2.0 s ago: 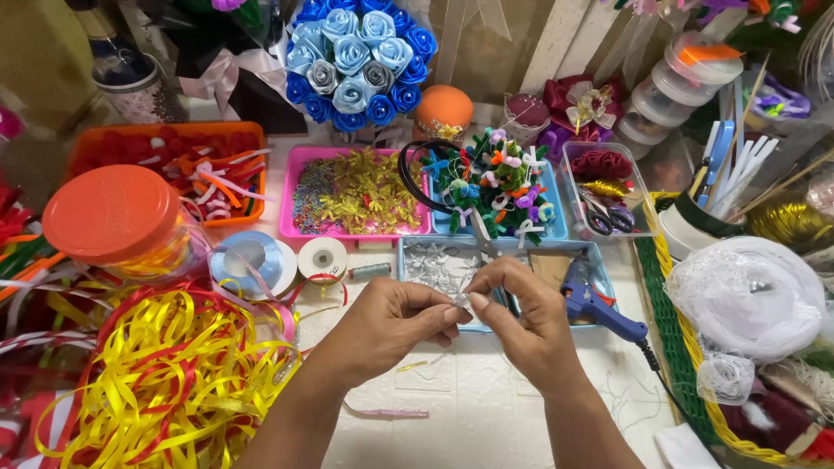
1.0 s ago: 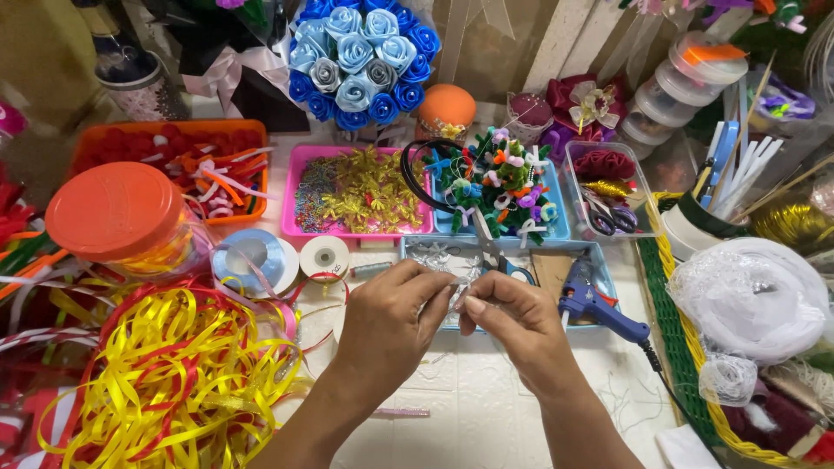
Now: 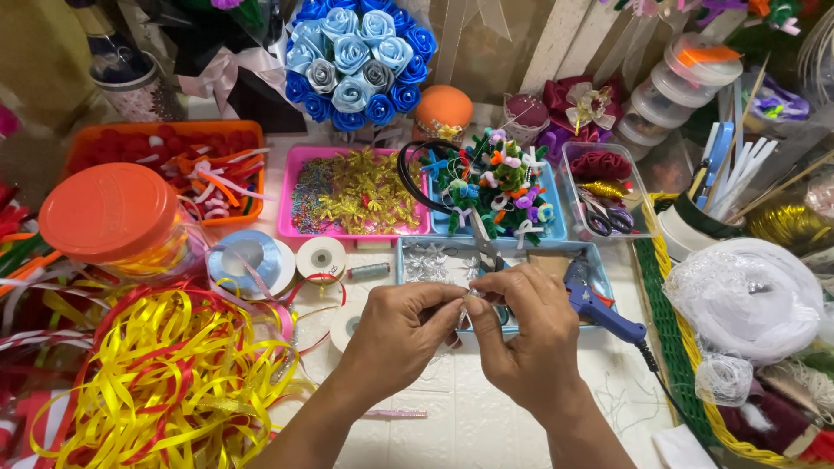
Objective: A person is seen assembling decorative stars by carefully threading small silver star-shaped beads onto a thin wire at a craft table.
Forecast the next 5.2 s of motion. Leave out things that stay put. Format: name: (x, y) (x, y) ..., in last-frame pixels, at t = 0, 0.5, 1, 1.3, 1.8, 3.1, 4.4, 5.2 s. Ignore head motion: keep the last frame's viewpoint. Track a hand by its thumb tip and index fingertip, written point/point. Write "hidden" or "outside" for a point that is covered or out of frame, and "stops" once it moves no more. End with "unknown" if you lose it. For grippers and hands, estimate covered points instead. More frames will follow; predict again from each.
left hand: (467, 304)/(475, 308) (468, 311)/(484, 315) (471, 307)/(485, 316) (469, 306)/(480, 326) (465, 306)/(476, 331) (472, 323)/(481, 317) (468, 314)/(471, 323) (465, 314)/(463, 324)
right hand: (473, 297)/(474, 292) (482, 291)/(482, 300) (509, 278)/(472, 279) (475, 290)/(476, 302) (480, 284)/(484, 300) (469, 306)/(473, 310) (476, 308)/(466, 289) (477, 306)/(465, 289)

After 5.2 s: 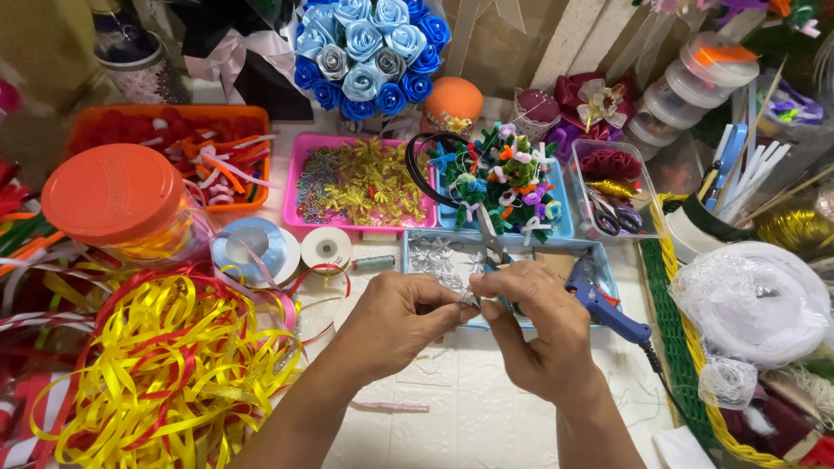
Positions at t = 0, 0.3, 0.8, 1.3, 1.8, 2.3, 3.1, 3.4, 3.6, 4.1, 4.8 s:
small silver ribbon bow: (469, 300) (470, 303) (470, 320) hidden hidden hidden (453, 275) (445, 264) (446, 265) (447, 257) (449, 254)
blue and black handled scissors: (495, 250) (495, 250) (495, 250) (495, 250) (495, 250) (495, 250) (495, 250) (495, 250) (499, 261) (501, 268) (547, 355)
left hand: (474, 310)/(472, 319) (466, 311)/(467, 326) (481, 332)/(477, 341) (470, 318)/(473, 331) (471, 324)/(463, 336) (473, 317)/(470, 331) (453, 264)/(454, 258) (438, 251)/(442, 241) (439, 252)/(442, 244) (446, 255)/(450, 248) (455, 264)/(449, 261)
right hand: (490, 301)/(478, 284) (473, 306)/(468, 296) (482, 310)/(480, 319) (482, 308)/(476, 317) (481, 311)/(475, 319) (483, 305)/(482, 319) (461, 300)/(453, 300) (511, 287)/(520, 282) (502, 288)/(521, 282) (509, 293)/(523, 292) (540, 374)/(547, 363)

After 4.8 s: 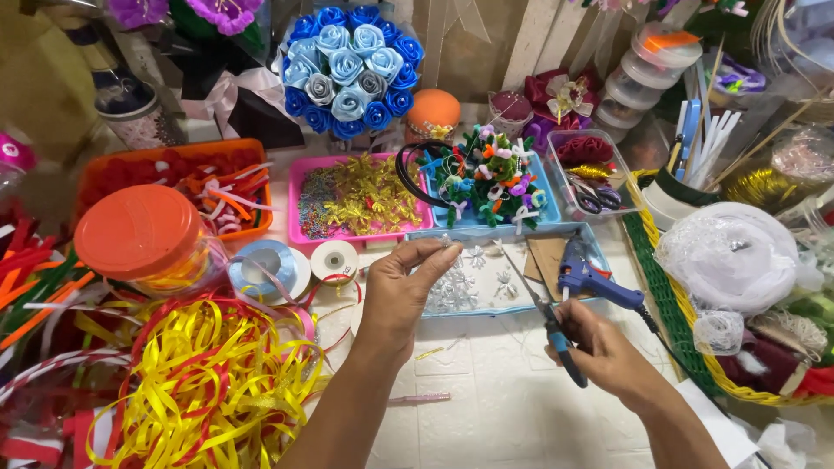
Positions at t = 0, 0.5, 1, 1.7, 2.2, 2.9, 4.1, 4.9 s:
small silver ribbon bow: (450, 245) (465, 255) (468, 255) (471, 254) (472, 254) (469, 253) (470, 264) (474, 279)
blue and black handled scissors: (550, 320) (544, 343) (536, 339) (542, 343) (544, 344) (545, 345) (500, 260) (486, 249)
left hand: (456, 252)/(451, 251) (467, 261)/(463, 261) (469, 261)/(465, 262) (471, 263)/(468, 260) (473, 263)/(468, 261) (471, 262)/(467, 260) (470, 265)/(471, 268) (478, 286)/(479, 298)
right hand: (547, 345)/(552, 335) (559, 378)/(572, 355) (558, 374)/(566, 351) (562, 377)/(571, 357) (565, 377)/(574, 357) (565, 375)/(577, 360) (521, 275)/(528, 266) (476, 276)/(483, 283)

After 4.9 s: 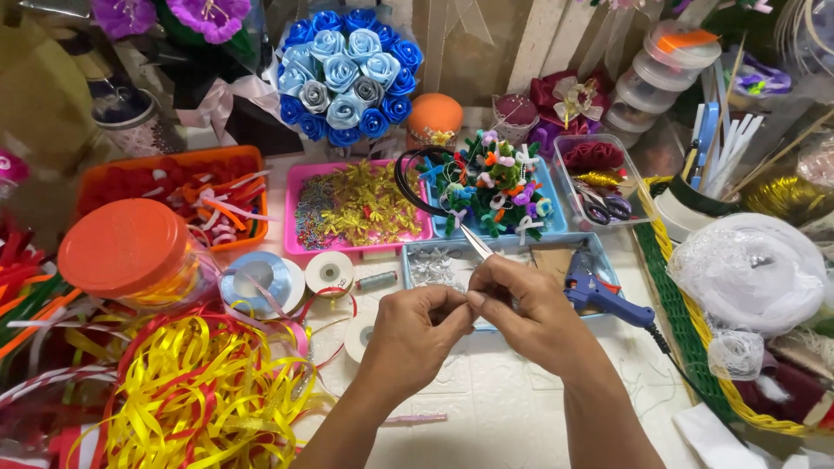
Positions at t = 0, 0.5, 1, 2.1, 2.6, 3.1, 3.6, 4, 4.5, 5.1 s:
small silver ribbon bow: (469, 298) (472, 300) (480, 298) (466, 285) (474, 294) (463, 294) (452, 305) (453, 304) (454, 315) (455, 322)
left hand: (473, 306)/(475, 318) (488, 311)/(475, 284) (479, 294)/(477, 291) (475, 298)/(470, 272) (472, 293)/(471, 286) (458, 291)/(457, 287) (449, 301)/(449, 300) (456, 314)/(455, 298) (463, 325)/(456, 304) (459, 330)/(459, 309)
right hand: (471, 296)/(479, 303) (477, 286)/(482, 297) (483, 279)/(488, 293) (490, 283)/(485, 291) (483, 290)/(481, 294) (475, 288)/(467, 287) (462, 303)/(465, 312) (462, 310)/(469, 321) (462, 319)/(469, 339) (465, 326)/(472, 346)

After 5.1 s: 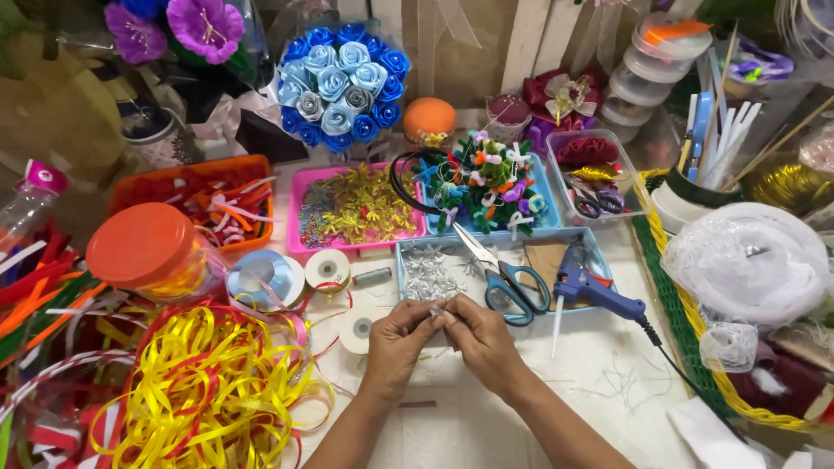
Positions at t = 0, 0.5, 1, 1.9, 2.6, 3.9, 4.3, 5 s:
small silver ribbon bow: (437, 311) (435, 317) (430, 312) (432, 312) (430, 306) (349, 273) (311, 262) (326, 264)
grey thread spool: (373, 276) (373, 276) (373, 276) (373, 276) (373, 276) (373, 276) (373, 276) (389, 257)
left hand: (442, 320)/(442, 300) (442, 321)/(441, 310) (437, 316)/(439, 309) (447, 312)/(449, 308) (431, 306)/(435, 303) (360, 273)/(360, 269) (321, 262)/(323, 259) (333, 262)/(340, 257)
right hand: (445, 315)/(451, 333) (445, 319)/(446, 332) (442, 321)/(440, 332) (446, 314)/(437, 329) (444, 313)/(443, 322) (438, 311)/(430, 300) (405, 298)/(398, 286) (386, 268)/(390, 259)

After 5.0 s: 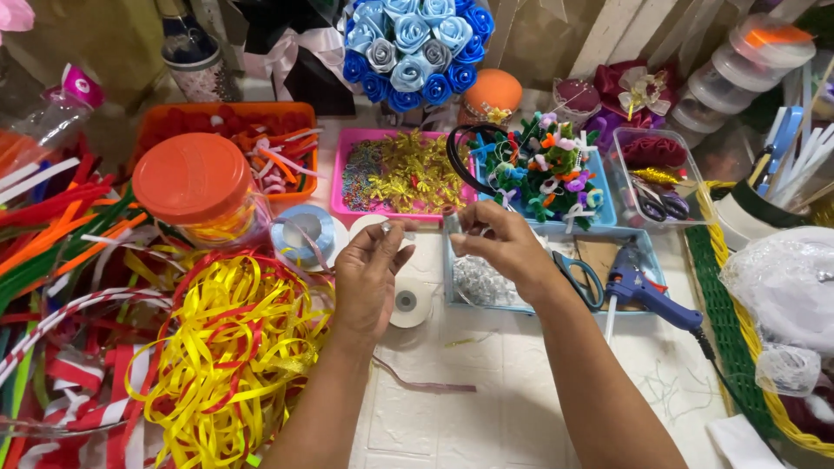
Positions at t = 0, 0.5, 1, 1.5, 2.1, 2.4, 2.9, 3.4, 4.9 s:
small silver ribbon bow: (387, 229) (477, 293) (438, 280) (461, 288) (449, 240) (468, 245) (496, 277) (463, 252) (457, 244)
grey thread spool: (453, 232) (496, 241) (476, 243) hidden hidden hidden (552, 246) hidden hidden
left hand: (395, 228)/(402, 224) (482, 293)/(483, 288) (444, 278)/(449, 272) (467, 287)/(468, 283) (452, 238)/(456, 231) (477, 245)/(478, 240) (502, 278)/(507, 271) (470, 252)/(476, 245) (471, 244)/(476, 234)
right hand: (452, 243)/(454, 234) (496, 246)/(488, 234) (480, 244)/(472, 236) (488, 244)/(439, 244) (528, 260)/(517, 274) (560, 245)/(546, 262) (559, 234)/(547, 220) (511, 243)/(490, 234) (499, 243)/(483, 231)

